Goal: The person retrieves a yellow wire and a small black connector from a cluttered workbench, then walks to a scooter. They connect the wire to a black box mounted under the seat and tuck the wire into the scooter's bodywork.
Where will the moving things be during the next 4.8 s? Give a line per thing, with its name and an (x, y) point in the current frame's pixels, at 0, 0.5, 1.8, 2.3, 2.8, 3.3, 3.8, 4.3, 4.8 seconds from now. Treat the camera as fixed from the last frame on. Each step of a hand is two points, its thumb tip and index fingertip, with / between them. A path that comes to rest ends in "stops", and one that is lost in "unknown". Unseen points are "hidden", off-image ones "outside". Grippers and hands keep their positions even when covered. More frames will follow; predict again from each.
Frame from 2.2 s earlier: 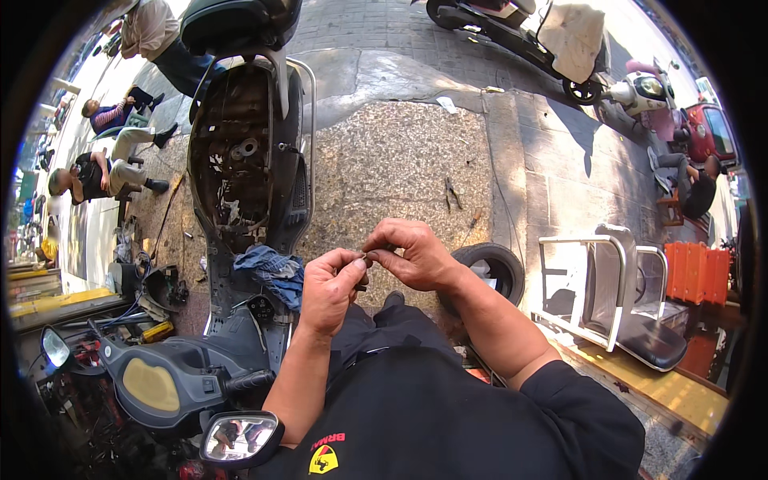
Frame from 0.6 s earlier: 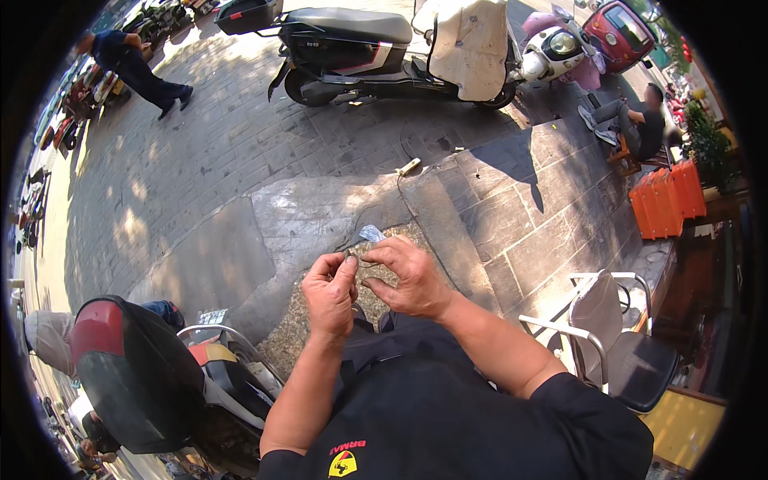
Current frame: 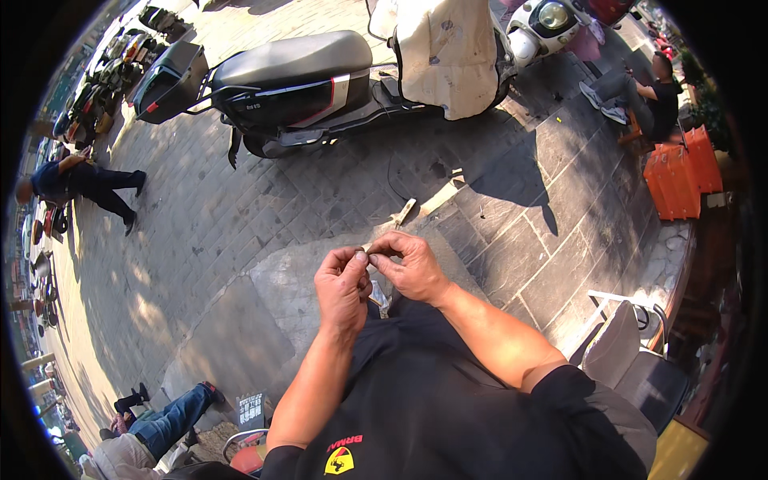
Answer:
long yellow wire: hidden (351, 150) (378, 96) (385, 97) stops
short thin wire piece: (365, 250) (370, 120) hidden hidden hidden hidden hidden hidden hidden
left hand: (359, 253)/(357, 254) (359, 123)/(361, 125) (373, 89)/(375, 87) (379, 89)/(378, 85) (380, 91)/(378, 87) (381, 91)/(379, 88) stops
right hand: (373, 258)/(372, 252) (372, 122)/(371, 119) (371, 71)/(369, 69) stops

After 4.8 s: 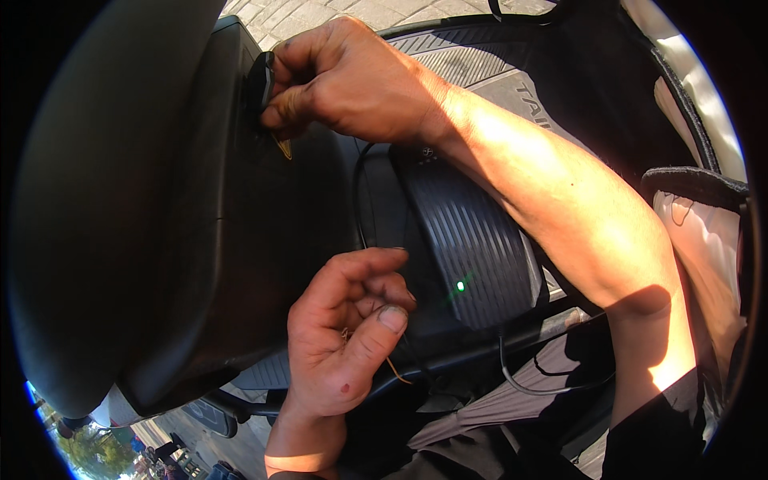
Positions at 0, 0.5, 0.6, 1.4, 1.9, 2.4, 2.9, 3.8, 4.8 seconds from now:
long yellow wire: (392, 367) (391, 369) (389, 370) (402, 368) (407, 374) (403, 375) (401, 367) (400, 350) (524, 302)
short thin wire piece: hidden hidden hidden (316, 136) (331, 138) (339, 138) hidden hidden hidden
black charger plug: hidden hidden hidden hidden hidden hidden hidden (401, 94) (422, 106)
black charging port cap: (260, 82) (255, 84) (256, 80) (293, 100) (303, 98) (294, 92) stops
left hand: (400, 316)/(394, 251) (401, 311)/(396, 249) (400, 314)/(396, 251) (414, 313)/(409, 258) (426, 322)/(424, 263) (426, 317)/(421, 259) (411, 305)/(405, 253) (402, 241)/(386, 205) (286, 223)/(343, 169)
right hand: (267, 117)/(277, 113) (268, 117)/(276, 111) (274, 115)/(283, 107) (287, 123)/(284, 120) (299, 120)/(293, 122) (295, 118)/(294, 120) (288, 125)/(281, 118) (406, 79)/(408, 66) (436, 227)/(411, 194)

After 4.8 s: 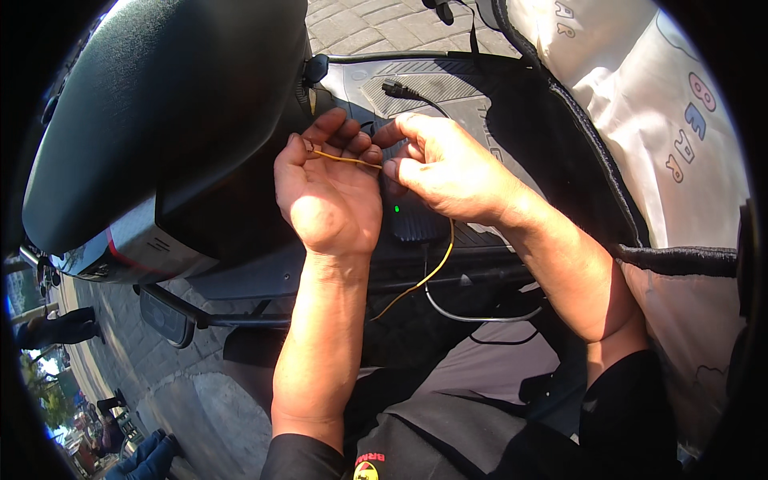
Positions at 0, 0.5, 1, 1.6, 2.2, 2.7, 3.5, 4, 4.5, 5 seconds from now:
long yellow wire: (450, 240) (483, 202) (473, 210) (464, 203) (453, 171) (444, 168) (446, 161) (420, 153) (432, 165) (440, 155)
left hand: (289, 141)/(336, 115) (357, 134)/(357, 140) (371, 129)/(376, 140) (345, 104)/(360, 129) (354, 111)/(370, 123) (352, 110)/(365, 116) (360, 106)/(317, 75) (349, 111)/(304, 77) (349, 114)/(303, 84) (357, 116)/(329, 98)
right hand: (388, 169)/(377, 148) (418, 115)/(408, 114) (415, 132)/(409, 124) (387, 111)/(377, 105) (333, 65)/(326, 60) (312, 65)/(307, 60) (324, 66)/(319, 69) (315, 66)/(313, 71) (314, 73)/(307, 71) (352, 68)/(345, 71)

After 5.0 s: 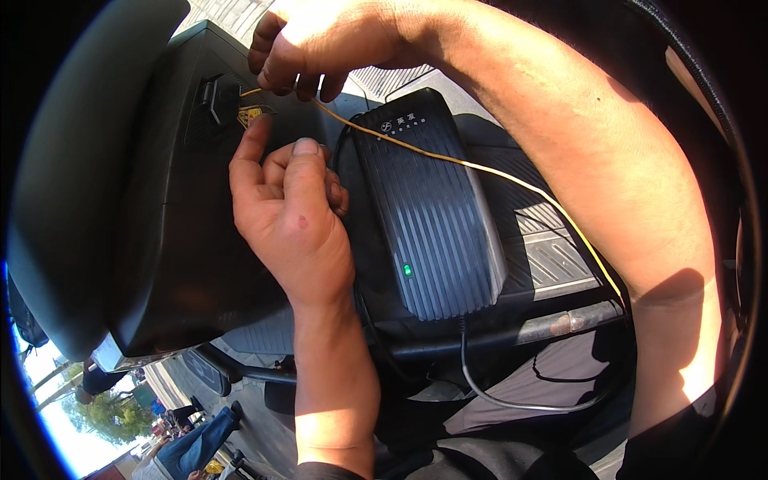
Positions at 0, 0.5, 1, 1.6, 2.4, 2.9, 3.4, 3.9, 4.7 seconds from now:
long yellow wire: (462, 162) (376, 123) (416, 112) (416, 113) (372, 55) (371, 70) (379, 67) (397, 93) (401, 95)
black charger plug: hidden (387, 56) (387, 56) (387, 56) (394, 44) (399, 36) (402, 23) (407, 22) (398, 14)
left hand: (308, 141)/(273, 122) (332, 140)/(320, 128) (349, 145)/(346, 134) (374, 130)/(372, 116) (410, 26)/(406, 39) (369, 23)/(366, 25) (375, 16)/(381, 21) (370, 21)/(395, 33) (368, 20)/(381, 38)
right hand: (271, 73)/(276, 77) (518, 163)/(506, 115) (542, 142)/(535, 122) (488, 38)/(473, 16) outside outside outside outside/(391, 5) (387, 6)/(390, 13)

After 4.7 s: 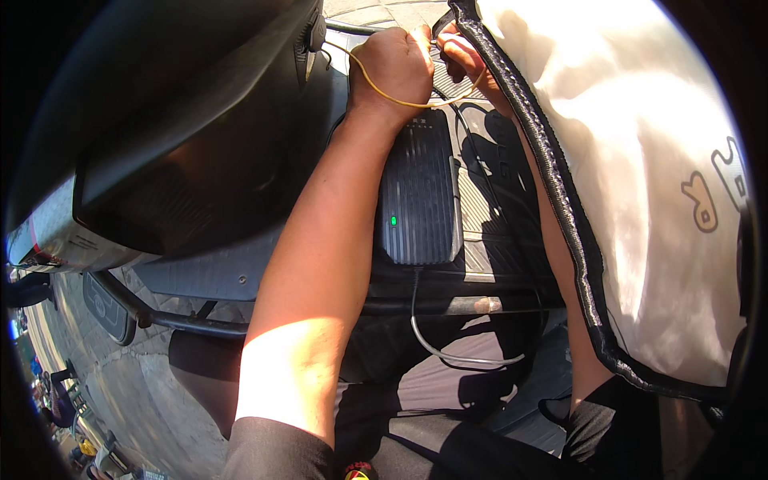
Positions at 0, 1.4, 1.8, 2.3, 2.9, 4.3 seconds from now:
long yellow wire: (410, 104) (404, 141) (412, 146) (418, 143) (427, 136) (410, 145)
black charger plug: (433, 48) (388, 75) (385, 81) (390, 80) (382, 77) (346, 81)
left hand: (424, 44)/(417, 59) (402, 78)/(397, 77) (398, 86)/(393, 78) (398, 85)/(393, 76) (393, 84)/(385, 76) (353, 102)/(326, 88)
right hand: (446, 45)/(438, 47) (397, 55)/(400, 55) (391, 62)/(395, 59) (382, 68)/(392, 67) (389, 59)/(389, 62) (349, 92)/(342, 73)

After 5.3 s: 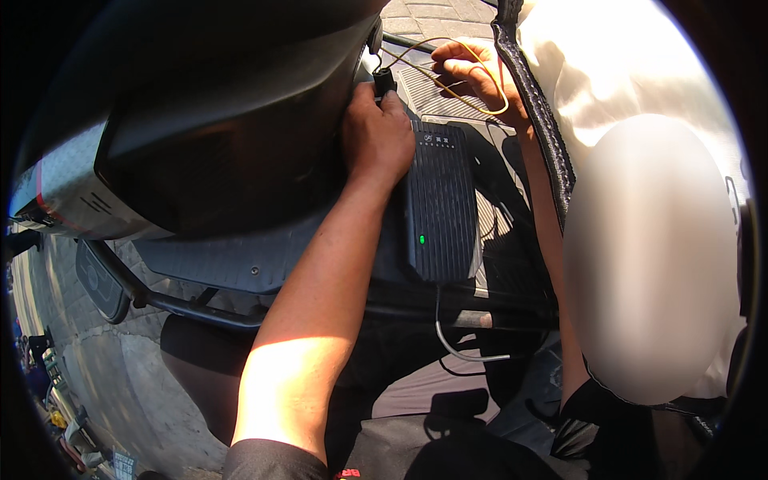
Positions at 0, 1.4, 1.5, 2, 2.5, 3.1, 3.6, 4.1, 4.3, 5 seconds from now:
long yellow wire: (492, 113) (446, 124) (447, 123) (448, 124) (447, 121) (447, 122) (447, 119) (445, 119) (445, 119) (453, 122)
black charger plug: (383, 82) (390, 84) (391, 84) (394, 82) stops
left hand: (391, 94)/(386, 92) (395, 101)/(388, 88) (396, 100)/(389, 88) (400, 98)/(391, 84) (404, 95)/(395, 82) (405, 95)/(393, 81) (407, 94)/(391, 76) (408, 95)/(396, 80) (407, 93)/(391, 75) (403, 94)/(392, 82)
right hand: (441, 66)/(429, 60) (391, 59)/(385, 42) (392, 58)/(386, 41) (391, 58)/(382, 40) (395, 56)/(384, 39) (394, 61)/(384, 45) (394, 60)/(385, 46) (396, 60)/(388, 48) (398, 59)/(390, 48) (404, 59)/(398, 48)

